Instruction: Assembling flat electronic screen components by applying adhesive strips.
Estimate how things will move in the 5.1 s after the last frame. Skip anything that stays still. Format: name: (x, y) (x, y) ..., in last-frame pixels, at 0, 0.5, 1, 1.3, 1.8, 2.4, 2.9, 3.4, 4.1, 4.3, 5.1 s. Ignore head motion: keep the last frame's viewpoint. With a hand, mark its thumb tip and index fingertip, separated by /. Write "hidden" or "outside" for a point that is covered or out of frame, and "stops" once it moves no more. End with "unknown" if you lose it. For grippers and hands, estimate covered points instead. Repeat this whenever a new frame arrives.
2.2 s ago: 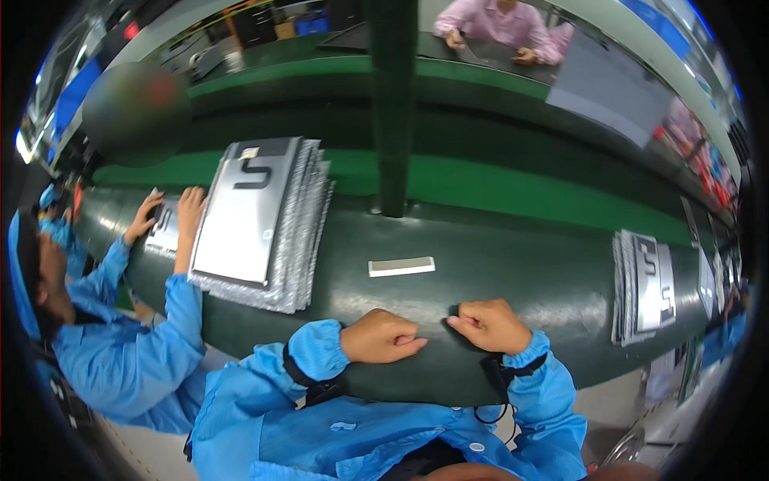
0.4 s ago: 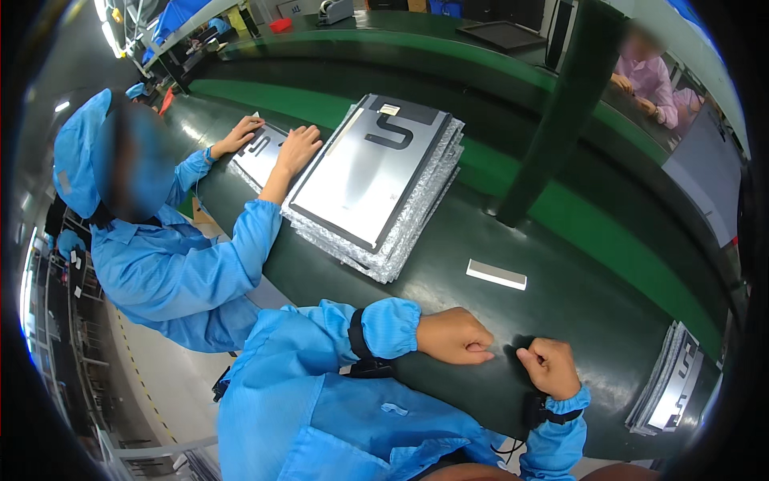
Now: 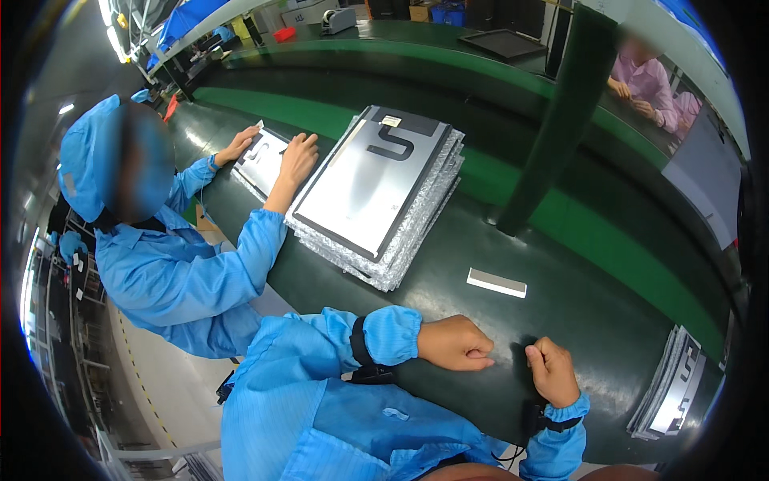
left hand: (488, 369)/(466, 358) (490, 366)/(466, 356) (476, 364)/(453, 351) (463, 354)/(442, 343) (461, 343)/(441, 335) stops
right hand: (527, 354)/(538, 363) (518, 361)/(534, 369) (515, 353)/(525, 359) (512, 355)/(522, 361) (507, 348)/(518, 358) (507, 347)/(518, 360) (510, 347)/(519, 358) (507, 357)/(515, 356) stops

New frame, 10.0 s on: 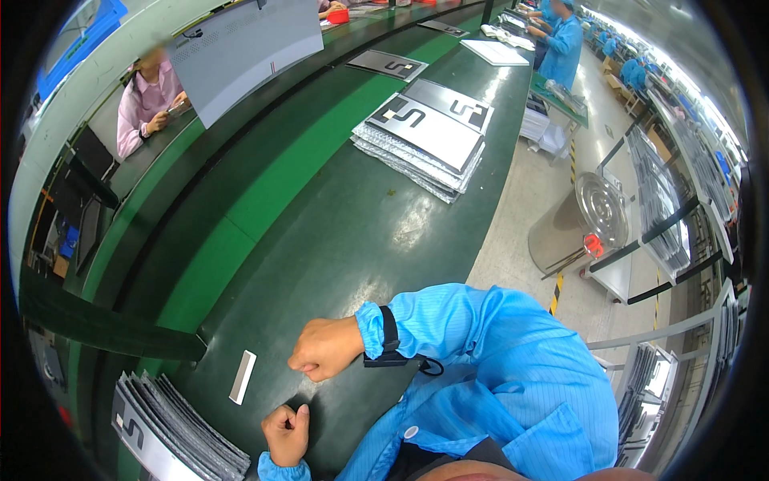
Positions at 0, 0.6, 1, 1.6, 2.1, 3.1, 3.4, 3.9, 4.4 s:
silver screen panel with black flex cable and bubble-wrap backing: (387, 65) (387, 65) (387, 65) (387, 65) (387, 65) (387, 65) (387, 65) (387, 65) (320, 86)
right hand: (315, 375)/(316, 366) (315, 376)/(316, 367) (315, 374)/(317, 366) (316, 375)/(318, 368) (315, 374)/(316, 366) (304, 378)/(312, 365) (333, 307)/(348, 303) (363, 217)/(374, 210) (367, 101)/(363, 86)

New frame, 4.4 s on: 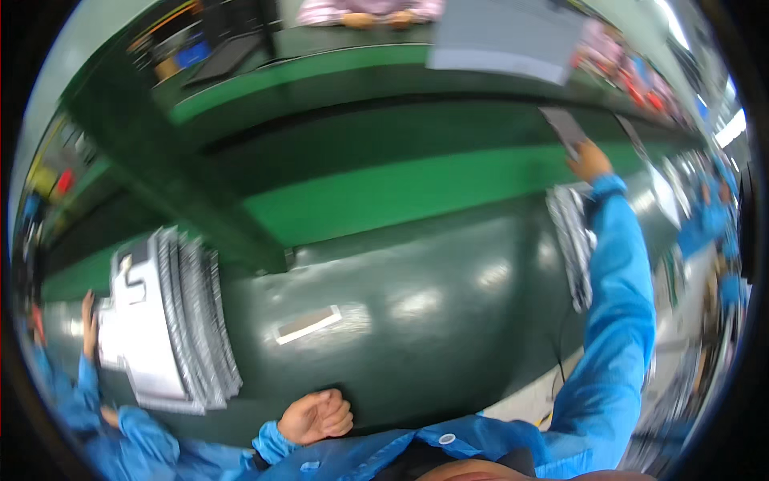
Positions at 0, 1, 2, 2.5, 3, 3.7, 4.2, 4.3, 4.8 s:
silver screen panel with black flex cable and bubble-wrap backing: (565, 130) (577, 132) (531, 127) (478, 272) (447, 349) (423, 374) (431, 379) (432, 378) (437, 371)
left hand: (325, 394)/(324, 416) (337, 384)/(342, 405) (346, 384)/(355, 403) (396, 351)/(427, 365) (421, 350)/(431, 339) (371, 370)/(405, 363) (386, 381)/(418, 375) (389, 386)/(415, 380) (409, 389)/(426, 380)
right hand: (572, 165)/(577, 148) (597, 178)/(595, 163) (555, 153)/(557, 155) (465, 316)/(471, 287) (487, 335)/(489, 315) (482, 342)/(491, 328) (501, 353)/(484, 344) (487, 356)/(484, 337) (494, 349)/(487, 332)

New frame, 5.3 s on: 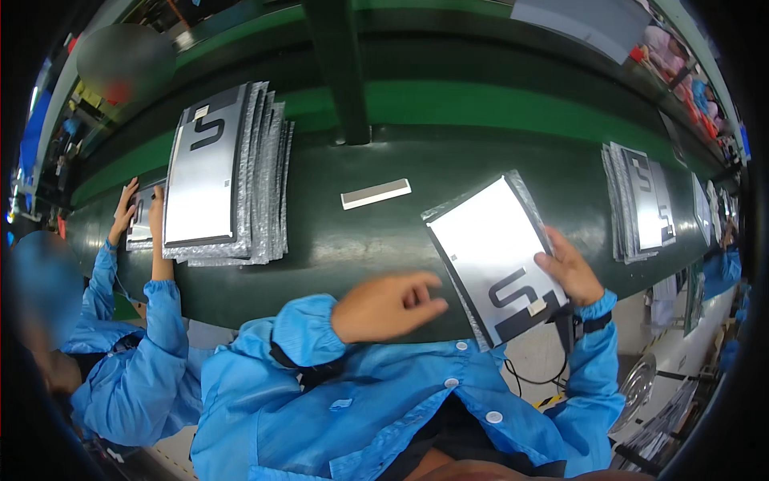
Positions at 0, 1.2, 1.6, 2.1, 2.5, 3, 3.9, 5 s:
silver screen panel with black flex cable and bubble-wrap backing: (495, 259) (484, 237) stops
white and gray adhesive strip sheet: (376, 194) (376, 194) (376, 194) (376, 194) (376, 194) (376, 194) (377, 170) (436, 173)
left hand: (438, 309)/(434, 291) (540, 310)/(542, 285) (536, 332)/(533, 318) (530, 358)/(547, 334) (540, 345)/(551, 326) (528, 377)/(530, 364) (371, 188)/(357, 165) (424, 175)/(420, 184)
right hand: (539, 258)/(535, 232) (577, 109)/(562, 114) (497, 141)/(510, 153) (654, 139)/(652, 173) (665, 249)/(611, 266) (635, 300)/(619, 273) (501, 288)/(518, 239) (487, 218)/(497, 199)

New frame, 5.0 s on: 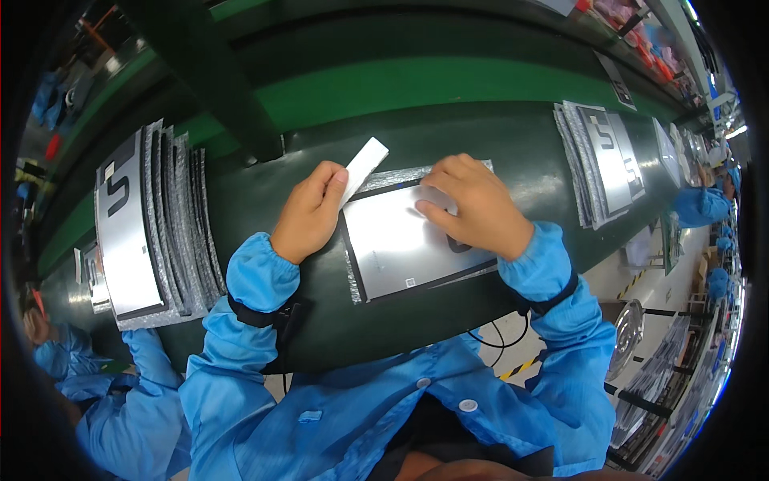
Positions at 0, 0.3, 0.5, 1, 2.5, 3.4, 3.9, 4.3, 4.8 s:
silver screen panel with black flex cable and bubble-wrap backing: (419, 234) (410, 238) (408, 240) (416, 233) (383, 251) (400, 207) (403, 201) stops
white and gray adhesive strip sheet: (357, 173) (338, 198) (336, 193) (325, 198) (327, 288) (367, 260) (359, 267) stops
left hand: (344, 178)/(344, 187) (321, 202)/(325, 208) (323, 202)/(325, 208) (312, 200)/(319, 205) (306, 292)/(315, 278) (343, 269)/(344, 262) (348, 284)/(346, 265) stops
right hand: (424, 214)/(432, 189) (395, 220)/(403, 186) (393, 221)/(406, 188) (441, 189)/(456, 170) (439, 269)/(444, 225) (420, 274)/(422, 220) (376, 275)/(363, 264) (384, 281)/(370, 259) (382, 279)/(374, 260)

